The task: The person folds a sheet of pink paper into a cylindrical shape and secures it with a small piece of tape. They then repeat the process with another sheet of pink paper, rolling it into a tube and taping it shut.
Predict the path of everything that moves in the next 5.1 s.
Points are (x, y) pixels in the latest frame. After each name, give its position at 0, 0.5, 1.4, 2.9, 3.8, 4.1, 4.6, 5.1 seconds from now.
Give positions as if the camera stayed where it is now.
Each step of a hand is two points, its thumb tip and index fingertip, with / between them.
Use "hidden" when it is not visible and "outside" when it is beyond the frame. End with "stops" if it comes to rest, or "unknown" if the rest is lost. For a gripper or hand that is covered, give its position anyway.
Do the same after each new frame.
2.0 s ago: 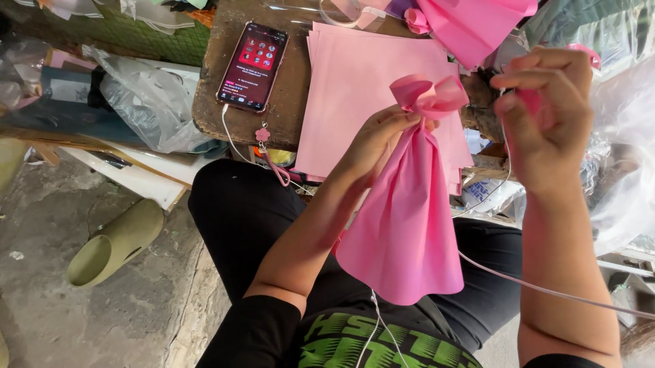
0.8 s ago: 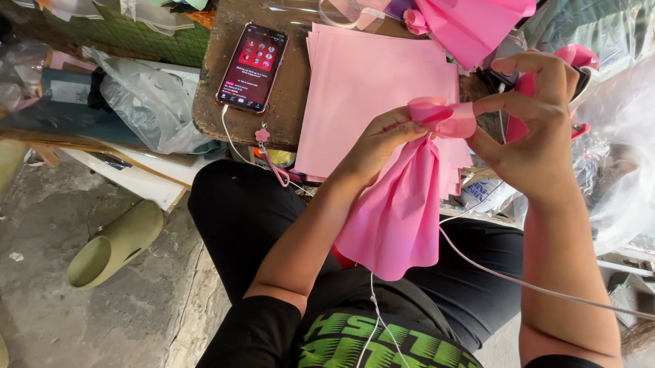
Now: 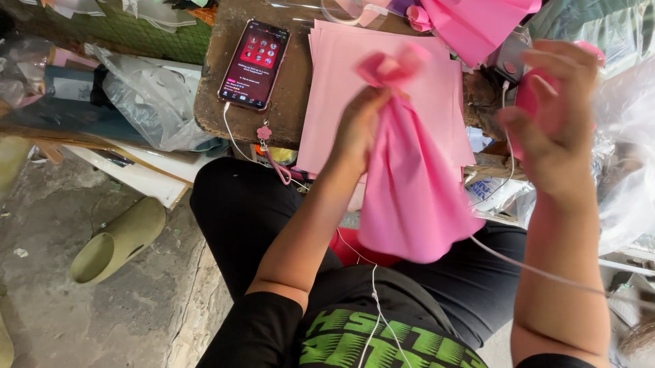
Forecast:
pleated pink paper bouquet wrap: (411, 169) (410, 139) (467, 162) (445, 127) (431, 134) (429, 126) (436, 126) (460, 114)
left hand: (387, 92)/(392, 93) (343, 75)/(343, 65) (399, 97)/(404, 90) (337, 81)/(340, 68) (345, 87)/(349, 67) (328, 75)/(329, 58) (354, 83)/(361, 64) (367, 64)/(374, 56)
right hand: (510, 115)/(522, 71) (452, 186)/(452, 180) (495, 176)/(474, 158) (461, 183)/(556, 148) (507, 164)/(535, 162) (464, 183)/(522, 170) (473, 180)/(525, 173) (503, 186)/(547, 173)

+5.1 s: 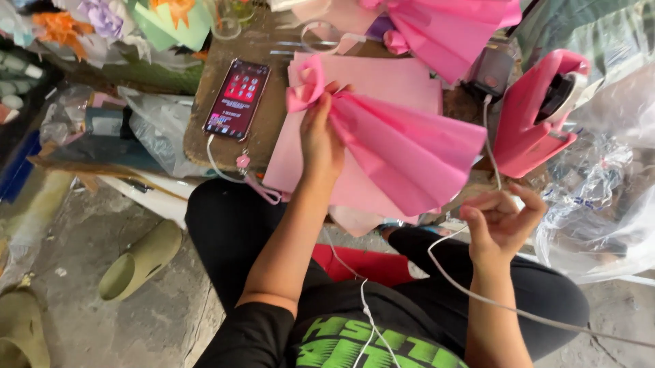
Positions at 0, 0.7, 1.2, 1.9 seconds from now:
pleated pink paper bouquet wrap: (394, 141) (412, 20) (388, 81) (388, 81)
left hand: (326, 95)/(335, 86) outside unknown
right hand: (469, 207)/(511, 192) (570, 216)/(589, 217) (557, 248)/(559, 242) (526, 234)/(526, 229)

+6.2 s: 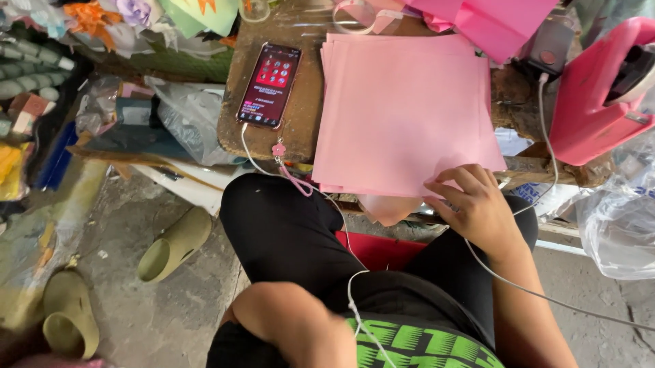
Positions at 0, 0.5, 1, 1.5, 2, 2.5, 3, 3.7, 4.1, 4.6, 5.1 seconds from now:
pink paper sheet: (401, 114) (405, 117) (403, 117) (403, 117) (410, 119) (419, 123) (409, 119) (399, 116) (402, 117) stops
left hand: outside/(366, 353) (342, 121)/(322, 114) (324, 113)/(322, 118) (334, 120)/(326, 113) (349, 116)/(354, 115) (382, 140)/(378, 110) (388, 131)/(392, 104) (387, 126)/(391, 93) (390, 122)/(393, 93) (390, 116)/(390, 85) (389, 119)/(389, 87)
right hand: (431, 198)/(435, 190) (462, 164)/(478, 151) (464, 161)/(479, 151) (457, 169)/(468, 157) (470, 163)/(480, 154) (498, 157)/(491, 147) (433, 118)/(436, 93) (418, 141)/(407, 102) (415, 116)/(407, 93) (410, 110)/(403, 84) (413, 110)/(403, 84)

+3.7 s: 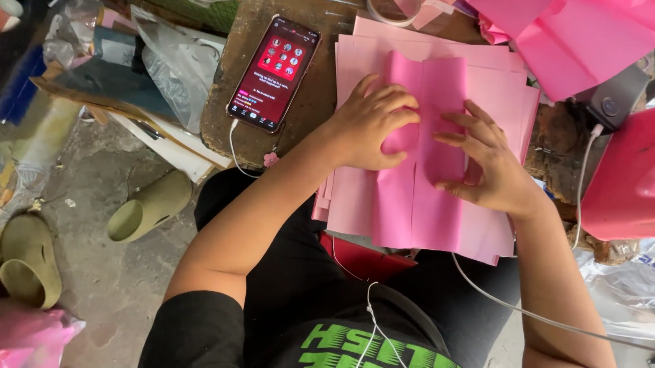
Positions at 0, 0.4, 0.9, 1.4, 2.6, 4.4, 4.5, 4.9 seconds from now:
left hand: (405, 159)/(417, 120) (409, 155)/(419, 120) (410, 147)/(419, 109) (409, 149)/(417, 111) (421, 130)/(418, 110) (430, 119)/(433, 76) stops
right hand: (438, 188)/(435, 140) (443, 163)/(438, 128) (436, 148)/(436, 116) (440, 149)/(435, 115) (440, 148)/(440, 111) outside outside outside

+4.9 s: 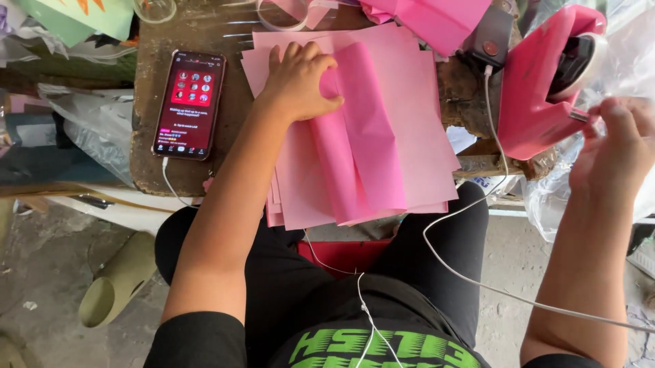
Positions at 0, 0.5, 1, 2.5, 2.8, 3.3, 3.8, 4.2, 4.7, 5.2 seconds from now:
pink paper sheet: (354, 135) (354, 134) (355, 135) (370, 123) (373, 126) (357, 143) (361, 141) (356, 144) (353, 143) (338, 142)
left hand: (342, 100)/(332, 66) (341, 101)/(330, 63) (339, 101)/(330, 60) (315, 84)/(294, 15) (285, 147)/(282, 140) (272, 175)/(283, 175) (274, 173)/(285, 173) (271, 169)/(296, 157) (192, 123)/(203, 89) (219, 129)/(241, 100)
right hand: (597, 105)/(602, 110) (533, 132)/(536, 133) (349, 64)/(347, 41) (393, 132)/(416, 91) (370, 161)/(377, 165) (377, 177)/(384, 113) (384, 173)/(380, 102) (384, 158)/(379, 129) (375, 159)/(374, 131) (379, 150)/(382, 128)

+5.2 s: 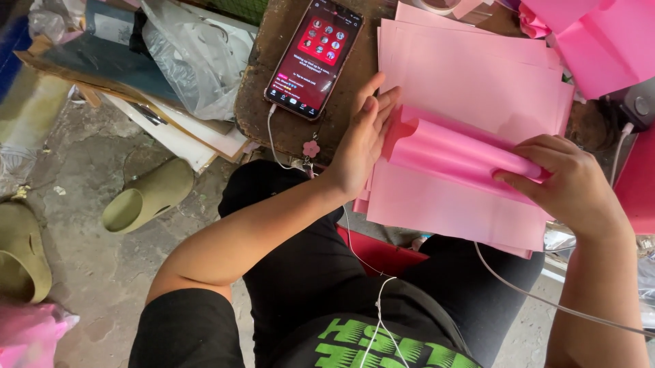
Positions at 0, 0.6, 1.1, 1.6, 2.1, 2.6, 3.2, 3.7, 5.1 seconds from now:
pink paper sheet: (471, 155) (473, 151) (478, 150) (485, 146) (482, 146) (480, 147) (486, 146) (486, 148) (491, 154)
left hand: (369, 102)/(384, 76) (366, 92)/(379, 70) (383, 77)/(385, 64) (394, 75)/(399, 66) (363, 70)/(372, 56) (383, 85)/(384, 58) (432, 137)/(442, 128) (451, 149)/(452, 136) (450, 154)/(455, 136)
right hand: (500, 176)/(512, 156) (502, 161)/(515, 143) (505, 162)/(519, 139) (515, 194)/(535, 116) (510, 164)/(523, 127) (499, 161)/(512, 145) (501, 159)/(507, 128) (493, 163)/(501, 145) (503, 175)/(514, 153)

